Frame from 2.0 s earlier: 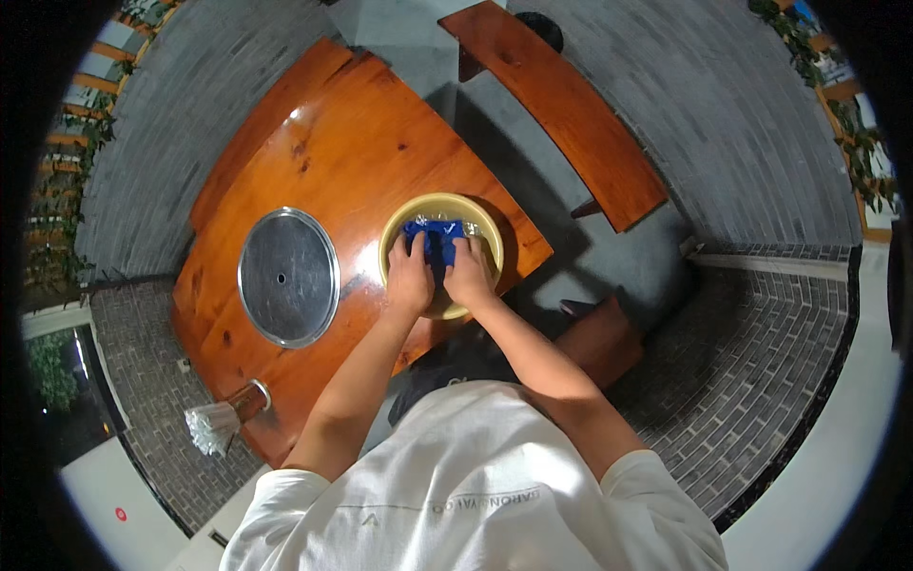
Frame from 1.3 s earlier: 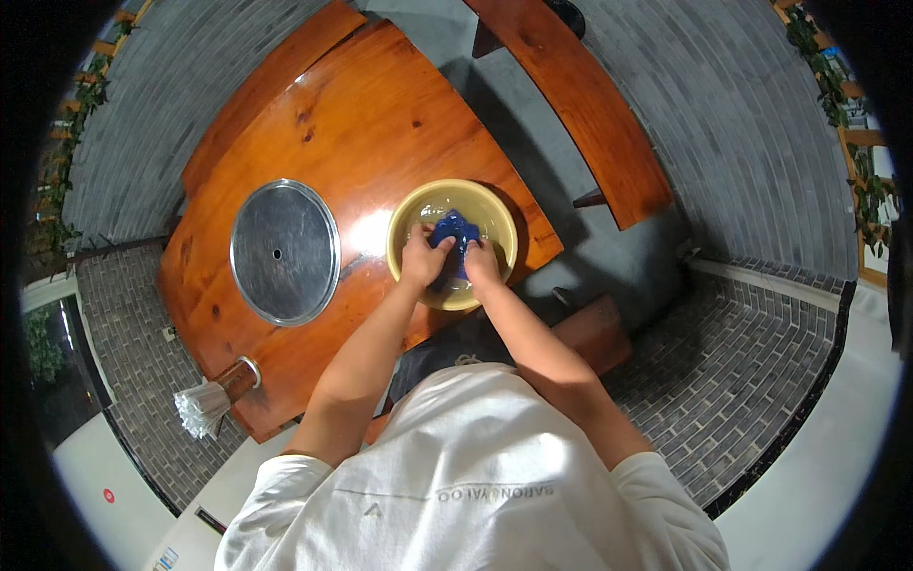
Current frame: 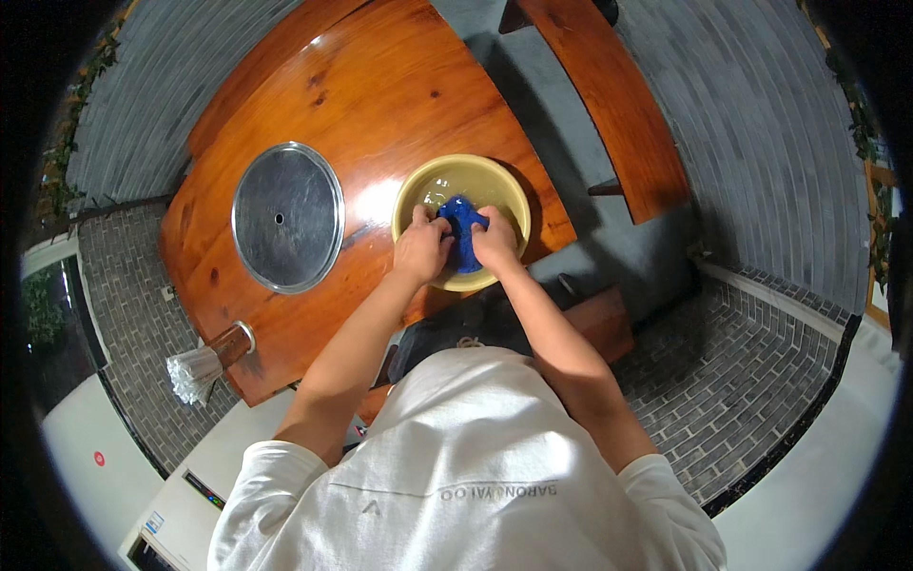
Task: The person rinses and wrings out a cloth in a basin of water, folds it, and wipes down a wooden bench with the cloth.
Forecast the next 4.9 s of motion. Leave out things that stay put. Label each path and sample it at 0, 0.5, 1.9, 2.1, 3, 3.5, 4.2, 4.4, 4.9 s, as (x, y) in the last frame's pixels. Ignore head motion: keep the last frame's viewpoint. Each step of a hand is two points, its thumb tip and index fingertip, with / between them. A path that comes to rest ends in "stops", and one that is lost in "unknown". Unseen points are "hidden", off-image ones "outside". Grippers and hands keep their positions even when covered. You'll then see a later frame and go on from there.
blue cloth: (461, 231) (479, 218) (481, 218) (475, 209) (468, 204) (463, 225) (463, 208) (464, 207) (471, 205)
left hand: (459, 244)/(452, 238) (478, 225)/(474, 209) (478, 188)/(467, 195) (472, 218)/(464, 191) (499, 203)/(490, 220) (459, 187)/(448, 201) (457, 222)/(451, 197) (469, 210)/(454, 207) (503, 210)/(491, 225)
right hand: (480, 223)/(487, 216) (498, 227)/(508, 213) (502, 201)/(501, 204) (492, 214)/(499, 201) (474, 187)/(456, 200) (479, 196)/(467, 209) (487, 209)/(490, 206) (486, 201)/(475, 204) (477, 194)/(471, 209)

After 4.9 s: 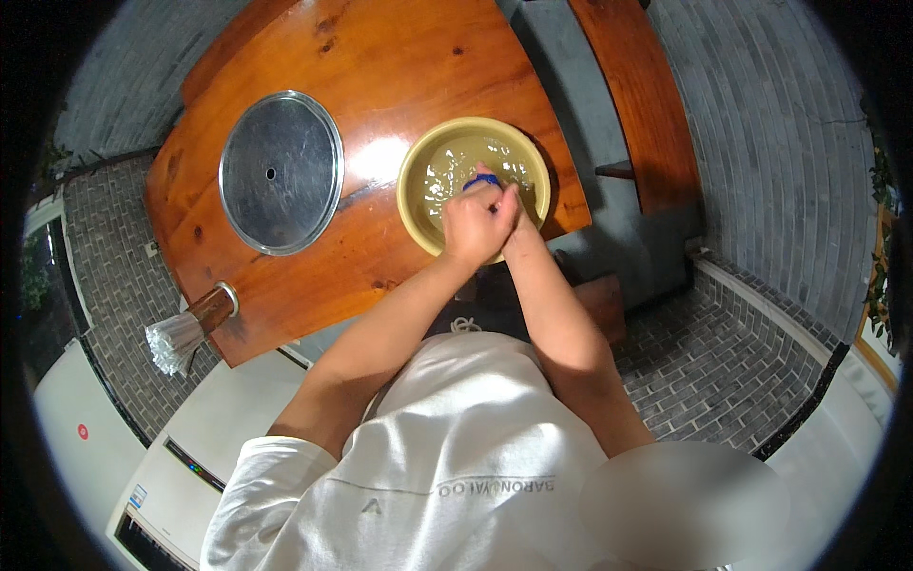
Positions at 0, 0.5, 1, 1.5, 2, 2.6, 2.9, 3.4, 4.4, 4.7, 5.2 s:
blue cloth: (484, 184) (477, 206) (478, 199) (476, 198) (482, 198) (485, 196) (462, 180) (488, 175) (490, 201) (476, 189) (477, 191)
left hand: (519, 194)/(503, 208) (477, 159)/(465, 176) (470, 184)/(469, 183) (472, 183)/(464, 178) (482, 161)/(477, 170) (484, 167)/(478, 171) (504, 178)/(497, 187) (480, 191)/(481, 161) (511, 225)/(512, 202) (505, 185)/(499, 182) (481, 157)/(475, 174)
right hand: (491, 172)/(483, 188) (493, 174)/(478, 182) (501, 191)/(497, 187) (492, 178)/(498, 176) (492, 166)/(478, 173) (491, 174)/(478, 176) (498, 172)/(483, 172) (497, 188)/(516, 166) (507, 181)/(480, 180) (491, 182)/(470, 181) (495, 180)/(483, 180)

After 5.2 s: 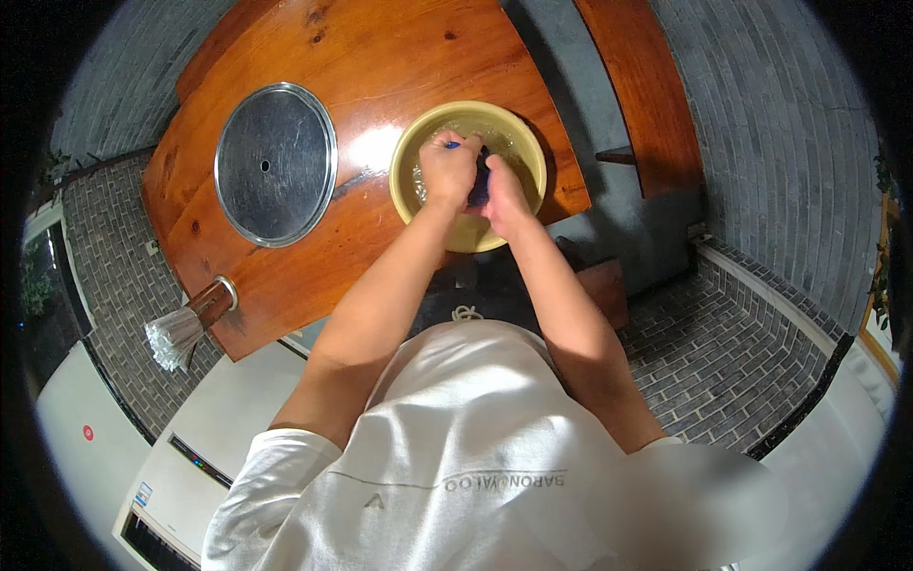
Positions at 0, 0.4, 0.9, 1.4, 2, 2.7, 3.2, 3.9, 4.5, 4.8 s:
blue cloth: (478, 176) (471, 185) (461, 178) (454, 171) (501, 155) (393, 210) (418, 199) (470, 75) (450, 114) (466, 84)
left hand: (481, 140)/(475, 158) (501, 154)/(495, 174) (490, 162)/(470, 176) (469, 142)/(467, 154) (494, 125)/(500, 132) (390, 185)/(393, 181) (428, 205)/(410, 188) (478, 101)/(461, 104) (546, 112)/(526, 97) (540, 73)/(530, 70)
right hand: (496, 164)/(483, 165) (462, 213)/(449, 190) (442, 214)/(446, 201) (445, 190)/(459, 193) (509, 166)/(515, 164) (396, 227)/(395, 196) (426, 180)/(418, 175) (494, 73)/(508, 59) (459, 91)/(430, 106) (497, 67)/(461, 74)

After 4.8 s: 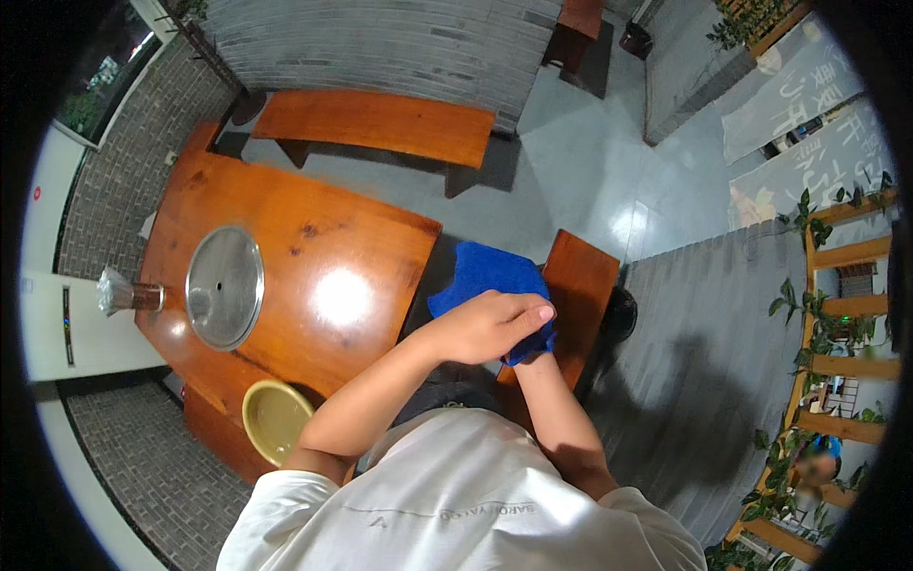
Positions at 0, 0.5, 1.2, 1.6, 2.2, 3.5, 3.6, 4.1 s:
blue cloth: (498, 285) (582, 331) (508, 249) (528, 227) (566, 347) (548, 384) (549, 381) (531, 313)
left hand: (552, 325)/(548, 314) (565, 301)/(583, 324) (507, 231)/(534, 230) (509, 212)/(549, 218) (588, 342)/(594, 330) (529, 369)/(524, 362) (529, 359)/(530, 354) (547, 275)/(551, 279)
right hand: (530, 292)/(503, 272) (581, 345)/(562, 305) (543, 231)/(528, 208) (573, 239)/(547, 216) (598, 348)/(592, 340) (568, 407)/(569, 419) (565, 404)/(567, 415) (507, 363)/(513, 379)

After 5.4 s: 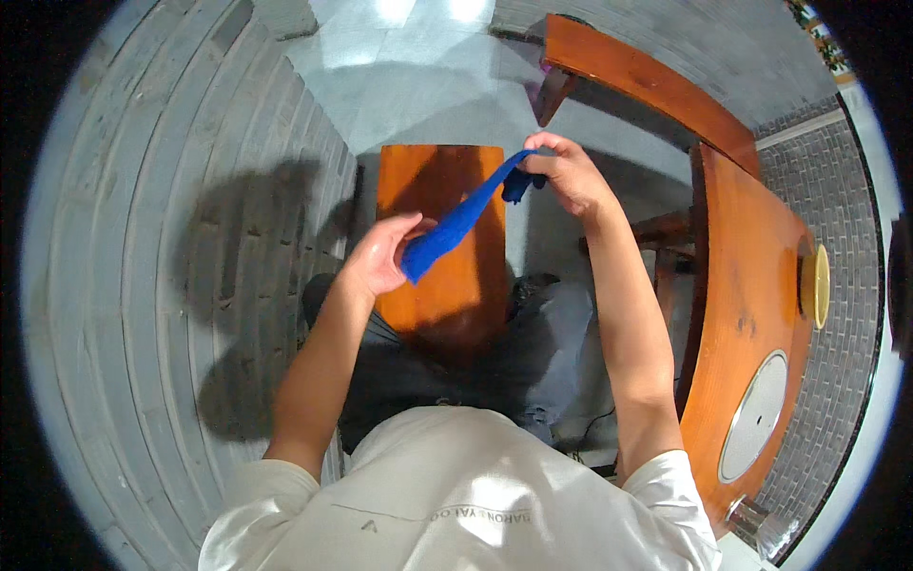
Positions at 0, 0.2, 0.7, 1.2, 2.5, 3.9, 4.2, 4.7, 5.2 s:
blue cloth: (468, 214) (475, 240) (475, 249) (443, 221) (449, 275) (460, 304) (484, 274) (481, 206) (493, 146)
left hand: (423, 225)/(440, 222) (439, 255)/(453, 251) (414, 277)/(418, 256) (366, 231)/(368, 209) (455, 230)/(450, 218) (447, 300)/(450, 281) (450, 275)/(448, 265) (450, 202)/(462, 189) (459, 144)/(463, 139)
right hand: (529, 164)/(532, 158) (532, 185)/(531, 185) (534, 222)/(544, 206) (518, 249)/(520, 207) (483, 253)/(457, 266) (493, 310)/(485, 299) (506, 278)/(502, 266) (522, 213)/(518, 195) (514, 178)/(515, 170)

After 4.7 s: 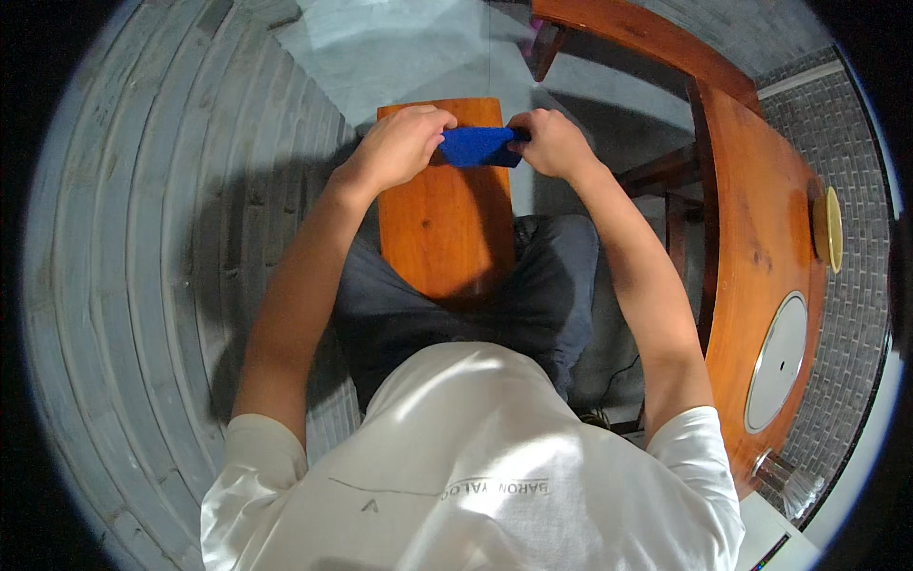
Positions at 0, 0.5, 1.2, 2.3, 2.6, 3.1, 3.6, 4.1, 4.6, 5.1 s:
blue cloth: (478, 146) (485, 92) (470, 131) (486, 231) (489, 231) (487, 197) (483, 150) (479, 112) (485, 93) (478, 110)
left hand: (446, 142)/(456, 129) (451, 93)/(455, 88) (478, 154)/(473, 129) (498, 249)/(494, 224) (501, 250)/(498, 226) (498, 212)/(492, 192) (495, 172)/(490, 144) (488, 133)/(487, 107) (488, 112)/(487, 90) (492, 130)/(490, 105)
right hand: (520, 150)/(515, 135) (510, 120)/(509, 113) (483, 141)/(483, 123) (503, 247)/(509, 220) (507, 243)/(516, 219) (503, 206)/(512, 185) (499, 159)/(506, 138) (494, 120)/(501, 102) (492, 100)/(493, 94) (497, 119)/(501, 101)

